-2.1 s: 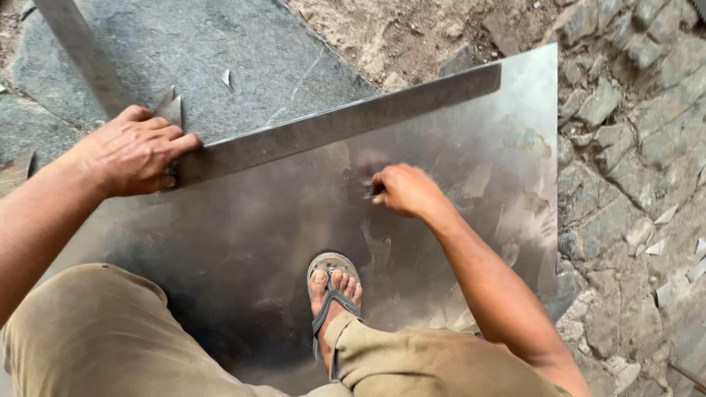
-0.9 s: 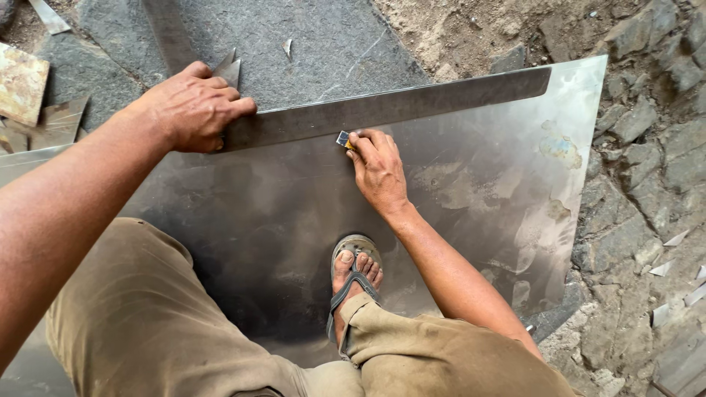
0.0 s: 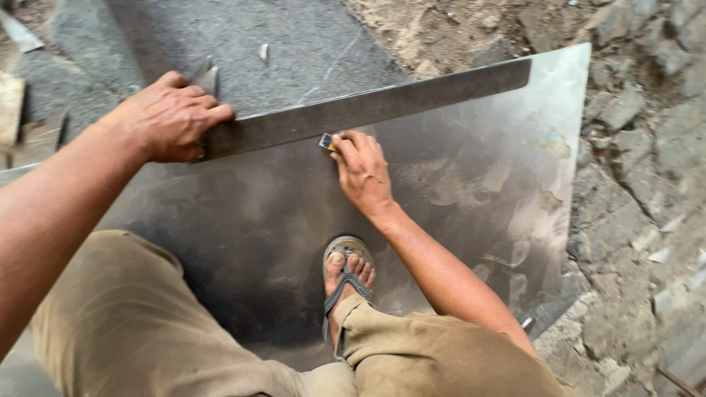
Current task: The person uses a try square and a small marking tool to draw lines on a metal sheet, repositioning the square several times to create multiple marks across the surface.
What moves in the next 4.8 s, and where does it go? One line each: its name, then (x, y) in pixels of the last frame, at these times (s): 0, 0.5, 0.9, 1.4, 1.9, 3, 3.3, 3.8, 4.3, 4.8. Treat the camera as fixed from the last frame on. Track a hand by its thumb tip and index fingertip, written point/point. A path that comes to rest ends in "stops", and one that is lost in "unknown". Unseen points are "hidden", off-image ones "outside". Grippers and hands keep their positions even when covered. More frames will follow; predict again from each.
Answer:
L-shaped steel try square: (342, 114) (346, 114) (345, 113) (345, 106) (348, 113) (403, 95) (402, 99) (398, 100) stops
small yellow marking tool with metal tip: (332, 144) (333, 146) (328, 145) (329, 138) (410, 110) (482, 76) (479, 80) stops
left hand: (197, 149)/(217, 121) (197, 149)/(218, 120) (201, 147)/(220, 122) (197, 134)/(216, 115) (198, 139)/(216, 118) (311, 131)/(302, 99) stops
right hand: (336, 155)/(336, 138) (334, 154)/(334, 139) (338, 161)/(334, 153) (333, 147)/(332, 137) (395, 126)/(408, 96) (470, 100)/(478, 66) (469, 102)/(477, 66) stops

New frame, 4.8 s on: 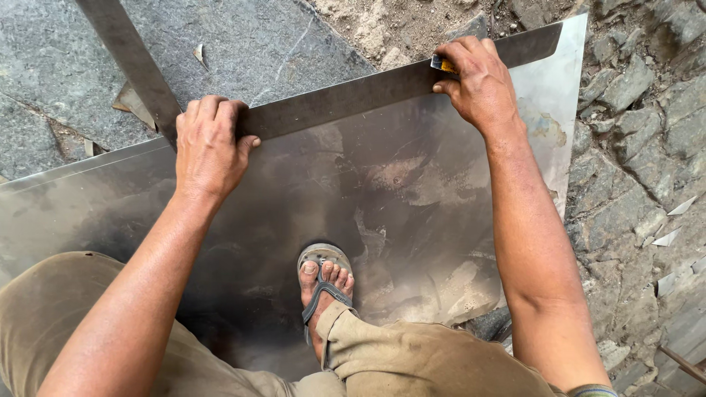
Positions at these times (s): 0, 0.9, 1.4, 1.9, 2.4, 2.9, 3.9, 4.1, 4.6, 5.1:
small yellow marking tool with metal tip: (445, 65) (375, 122) (376, 134) (367, 139) (380, 135) (386, 117) (386, 152) (395, 115) stops
right hand: (434, 91)/(440, 50) (375, 131)/(378, 116) (376, 143)/(379, 131) (370, 157)/(371, 150) (379, 142)/(384, 127) (386, 125)/(389, 111) (392, 144)/(394, 135) (399, 126)/(402, 111) stops

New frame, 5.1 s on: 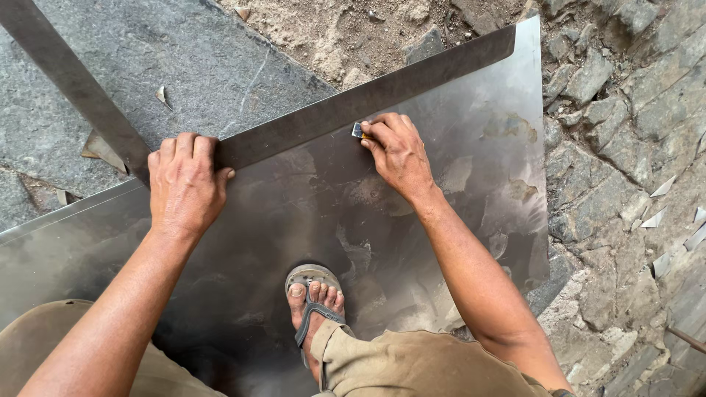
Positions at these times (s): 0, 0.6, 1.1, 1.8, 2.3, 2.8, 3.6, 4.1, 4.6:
L-shaped steel try square: (324, 117) (326, 116) (325, 110) (324, 117) (326, 117) (324, 117) (317, 125) (311, 227) (300, 220)
small yellow marking tool with metal tip: (362, 132) (363, 132) (366, 149) (372, 164) (372, 125) (374, 125) (351, 103) (354, 219) (340, 213)
left hand: (231, 172)/(214, 144) (232, 172)/(214, 144) (230, 166)/(214, 138) (229, 171)/(213, 143) (232, 172)/(214, 142) (230, 168)/(214, 140) (227, 172)/(205, 149) outside (76, 330)/(22, 329)
right hand: (363, 141)/(365, 128) (364, 140)/(366, 127) (369, 158)/(366, 148) (372, 162)/(374, 150) (375, 133)/(377, 122) (380, 132)/(380, 119) (354, 138)/(357, 97) (350, 241)/(358, 216) (340, 233)/(347, 205)

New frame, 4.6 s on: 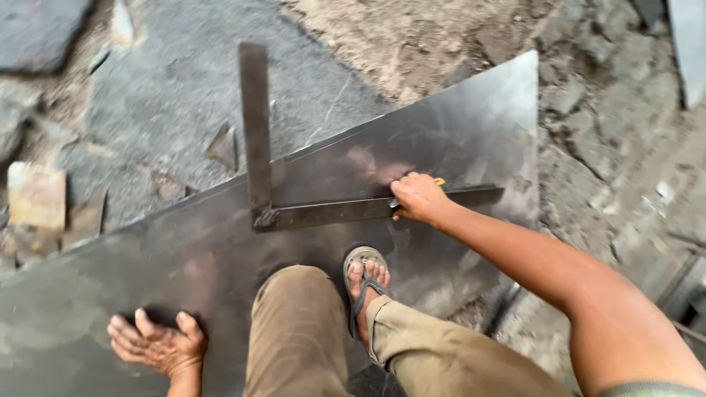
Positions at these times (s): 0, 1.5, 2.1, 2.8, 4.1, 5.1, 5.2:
L-shaped steel try square: (364, 208) (359, 187) (650, 77) (535, 73) (535, 74) stops
small yellow marking tool with metal tip: (398, 202) (395, 180) (685, 76) (543, 65) (506, 116) (499, 108) (499, 107)
left hand: (179, 308)/(137, 307) (253, 249)/(213, 240) (310, 203)/(296, 177) (437, 107)/(440, 89) (436, 91)/(441, 88) (434, 97)/(440, 92) (431, 95)/(438, 91)
right hand: (398, 217)/(404, 195) (392, 195)/(399, 171) (662, 99)/(702, 64) (533, 88)/(537, 56) (509, 122)/(511, 108) (500, 113)/(503, 105) (500, 112)/(503, 103)

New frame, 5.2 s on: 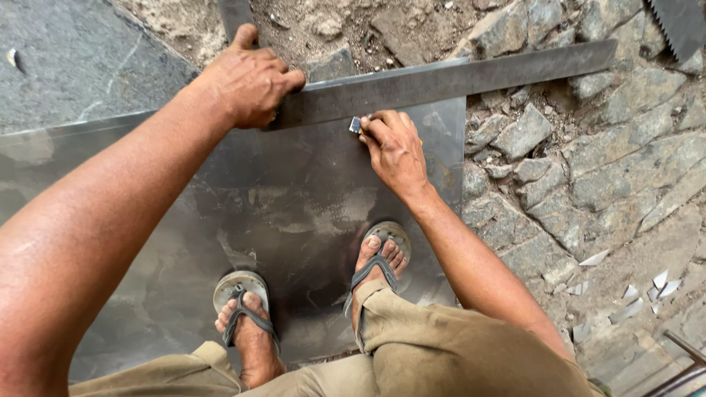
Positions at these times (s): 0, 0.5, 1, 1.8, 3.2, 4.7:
small yellow marking tool with metal tip: (360, 128) (357, 134) (356, 125) (423, 76) (377, 117) (380, 128)
left hand: (260, 89)/(282, 86) (266, 86)/(280, 83) (266, 89)/(283, 86) (297, 117)/(288, 94) (298, 114)/(288, 85) (300, 106)/(289, 89)
right hand: (362, 135)/(364, 123) (361, 155)/(360, 147) (359, 139)/(358, 127) (411, 107)/(424, 66) (376, 127)/(383, 114) (378, 140)/(387, 123)

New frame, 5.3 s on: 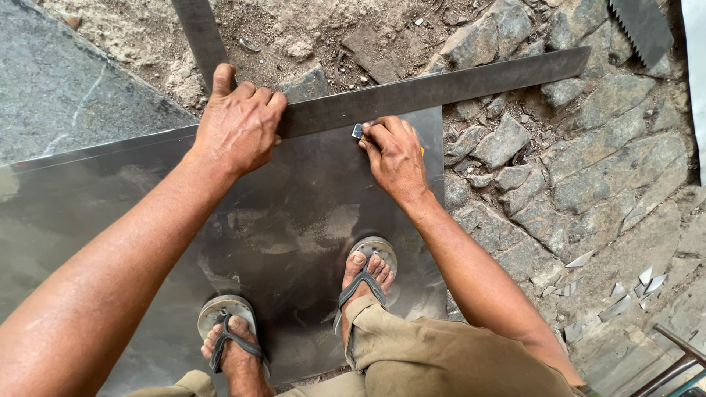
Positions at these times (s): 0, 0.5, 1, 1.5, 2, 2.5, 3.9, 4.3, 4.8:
small yellow marking tool with metal tip: (362, 133) (362, 134) (369, 135) (365, 165) (371, 144) (364, 167) (387, 133) (385, 129) (440, 83)
right hand: (360, 142)/(364, 130) (364, 146)/(368, 134) (371, 147)/(375, 136) (369, 173)/(367, 158) (376, 155)/(379, 149) (366, 177)/(371, 163) (388, 147)/(392, 136) (390, 143)/(392, 136) (432, 107)/(444, 59)

